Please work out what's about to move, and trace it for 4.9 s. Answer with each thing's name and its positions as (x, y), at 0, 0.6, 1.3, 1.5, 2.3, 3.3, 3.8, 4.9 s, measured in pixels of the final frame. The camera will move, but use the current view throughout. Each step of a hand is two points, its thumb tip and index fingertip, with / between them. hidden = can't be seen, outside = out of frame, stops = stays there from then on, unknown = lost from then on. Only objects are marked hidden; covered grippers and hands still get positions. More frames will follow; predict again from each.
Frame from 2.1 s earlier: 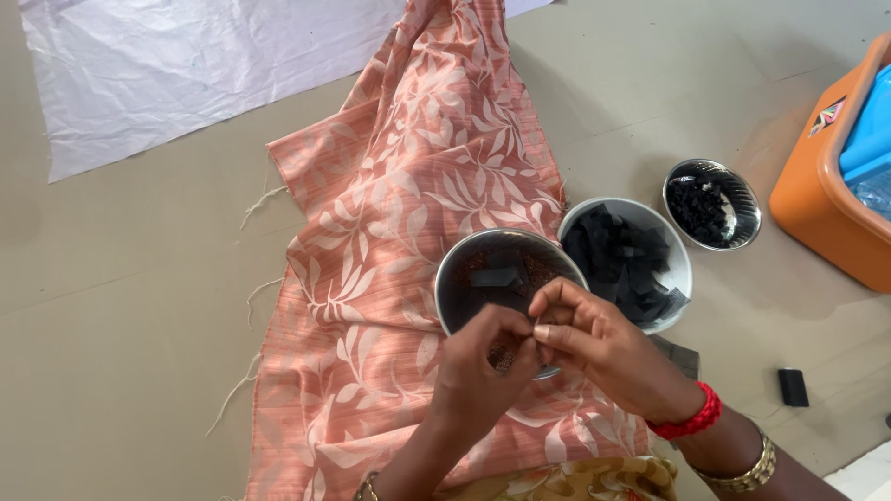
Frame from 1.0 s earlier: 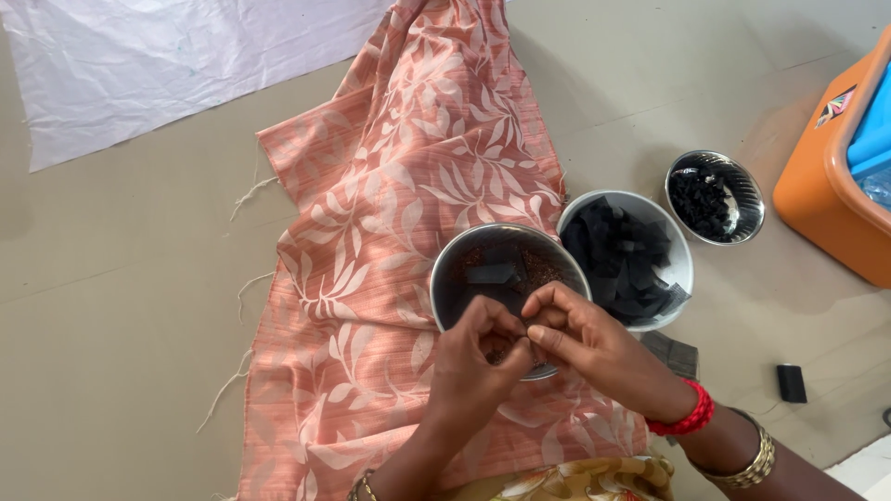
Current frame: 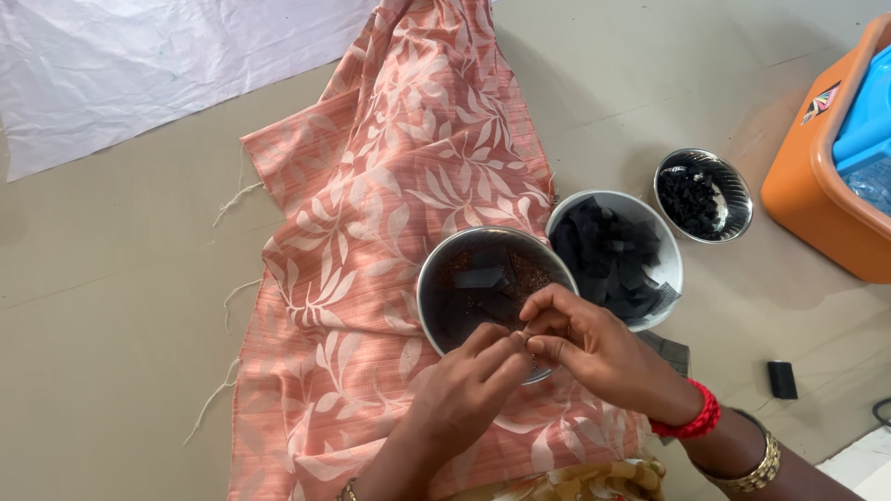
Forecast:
black sheer fabric piece: (525, 338) (518, 329) (732, 192) hidden hidden hidden hidden hidden
black sheer fabric piece: (479, 278) (479, 278) (479, 278) (479, 278) (496, 274) (501, 298) (503, 314) (517, 327)
left hand: (520, 378)/(523, 360) (508, 328)/(516, 325) (440, 301)/(427, 271) (439, 320)/(425, 279) (505, 288)/(474, 257) (474, 295)/(482, 290) (480, 305)/(495, 296) (496, 316)/(513, 309)
right hand: (535, 341)/(528, 322) (528, 339)/(522, 318) (732, 200)/(745, 182) (613, 214)/(616, 199) (519, 276)/(516, 267) (530, 305)/(529, 290) (535, 315)/(528, 305) (539, 331)/(537, 317)

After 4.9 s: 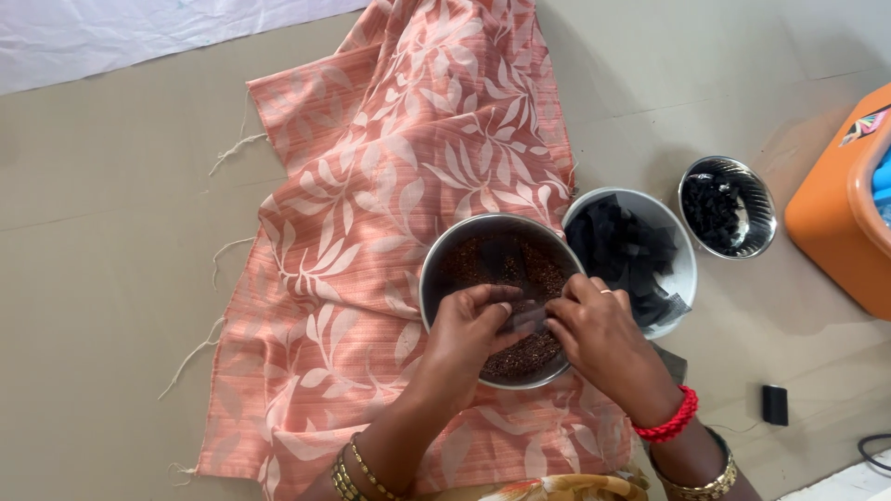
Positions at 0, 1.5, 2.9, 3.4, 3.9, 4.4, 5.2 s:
black sheer fabric piece: (526, 316) (532, 307) (530, 300) (544, 297) (558, 311) (550, 310) (569, 307)
left hand: (506, 302)/(524, 297) (517, 306)/(534, 306) (525, 311)/(521, 286) (551, 317)/(541, 277) (548, 316)/(549, 299) (544, 311)/(547, 299) (567, 323)/(563, 303)
right hand: (548, 323)/(548, 308) (556, 310)/(550, 305) (546, 321)/(539, 311) (551, 310)/(539, 292) (569, 315)/(560, 306) (564, 319)/(548, 311) (579, 308)/(571, 297)

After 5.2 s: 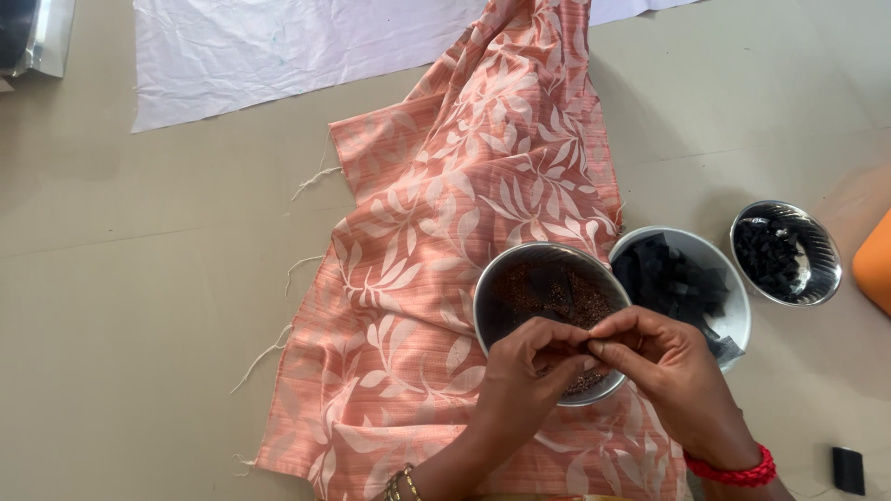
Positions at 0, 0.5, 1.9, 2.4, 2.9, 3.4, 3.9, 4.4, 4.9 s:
black sheer fabric piece: (590, 345) (580, 348) (566, 352) (560, 353) (571, 357) (566, 352) (558, 344) (560, 351) (564, 349)
left hand: (588, 360)/(585, 341) (574, 350)/(571, 343) (548, 356)/(556, 347) (550, 359)/(554, 348) (565, 373)/(567, 351) (553, 360)/(560, 347) (564, 359)/(558, 328) (548, 349)/(553, 335) (553, 355)/(560, 339)
right hand: (601, 347)/(593, 337) (595, 362)/(577, 337) (584, 366)/(579, 347) (574, 366)/(571, 353) (588, 357)/(580, 343) (587, 361)/(572, 337) (578, 353)/(568, 340) (570, 368)/(562, 340) (580, 346)/(568, 340)

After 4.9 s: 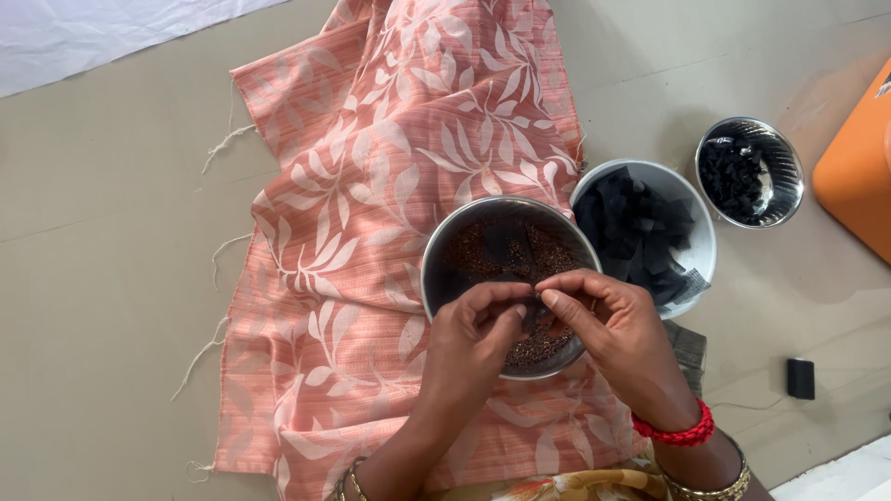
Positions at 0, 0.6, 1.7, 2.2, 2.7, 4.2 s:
left hand: (521, 309)/(529, 289) (510, 297)/(520, 287) (511, 290)/(514, 293) (508, 305)/(513, 284) (504, 309)/(514, 293) (509, 313)/(521, 303)
right hand: (550, 297)/(537, 290) (548, 315)/(534, 297) (541, 324)/(528, 297) (549, 306)/(537, 295) (545, 308)/(533, 297) (555, 328)/(538, 309)

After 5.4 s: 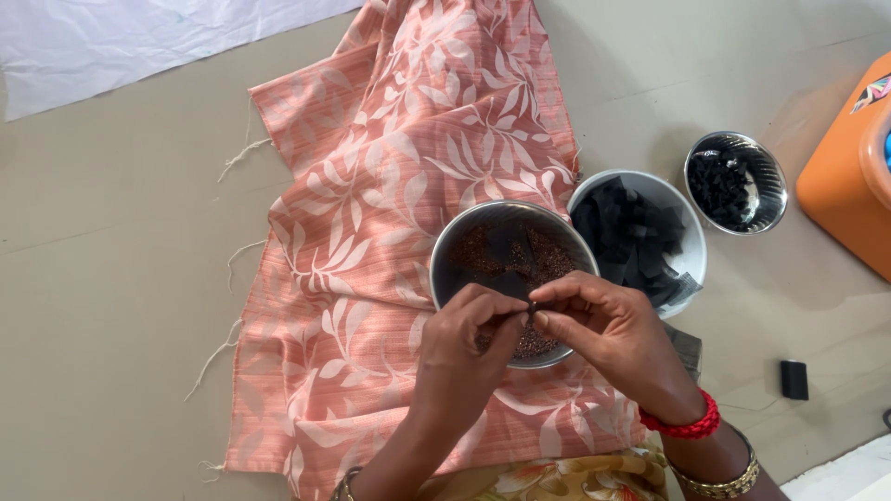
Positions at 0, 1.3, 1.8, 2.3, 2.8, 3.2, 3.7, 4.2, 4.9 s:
black sheer fabric piece: (532, 308) (529, 318) (524, 320) (526, 317) (535, 318) (534, 317) (527, 322) (533, 325) (544, 333)
left hand: (521, 319)/(522, 310) (519, 325)/(524, 309) (515, 329)/(520, 317) (518, 327)/(520, 315) (524, 328)/(528, 318) (534, 339)/(530, 331) (525, 327)/(513, 321) (524, 333)/(514, 319) (544, 358)/(523, 352)
right hand: (544, 323)/(534, 305) (548, 329)/(531, 315) (539, 331)/(529, 321) (540, 333)/(526, 309) (551, 328)/(545, 317) (550, 320)/(539, 312) (548, 338)/(530, 312) (548, 328)/(540, 276) (564, 319)/(584, 364)

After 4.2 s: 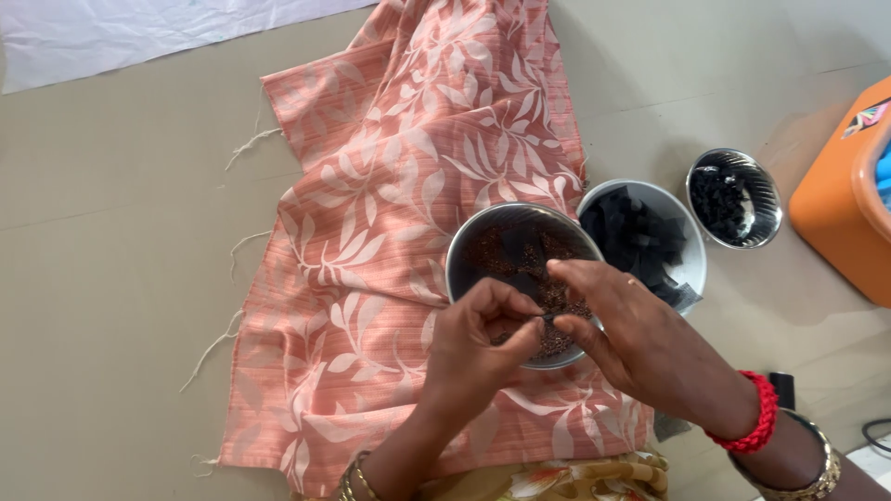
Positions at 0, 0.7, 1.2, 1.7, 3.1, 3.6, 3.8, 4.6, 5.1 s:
black sheer fabric piece: hidden hidden hidden hidden (516, 250) (516, 250) (516, 257) (519, 259) (524, 267)
left hand: (537, 326)/(527, 312) (560, 350)/(541, 343) (540, 332)/(522, 319) (557, 347)/(546, 340) (470, 255)/(457, 223) (454, 296)/(445, 253) (455, 295)/(445, 250) (456, 302)/(463, 261) (459, 311)/(464, 274)
right hand: (564, 321)/(557, 269) (576, 314)/(594, 359) (564, 352)/(540, 305) (561, 329)/(579, 364) (734, 198)/(739, 207) (530, 263)/(536, 234) (532, 261)/(536, 236) (548, 265)/(552, 246) (549, 270)/(552, 258)

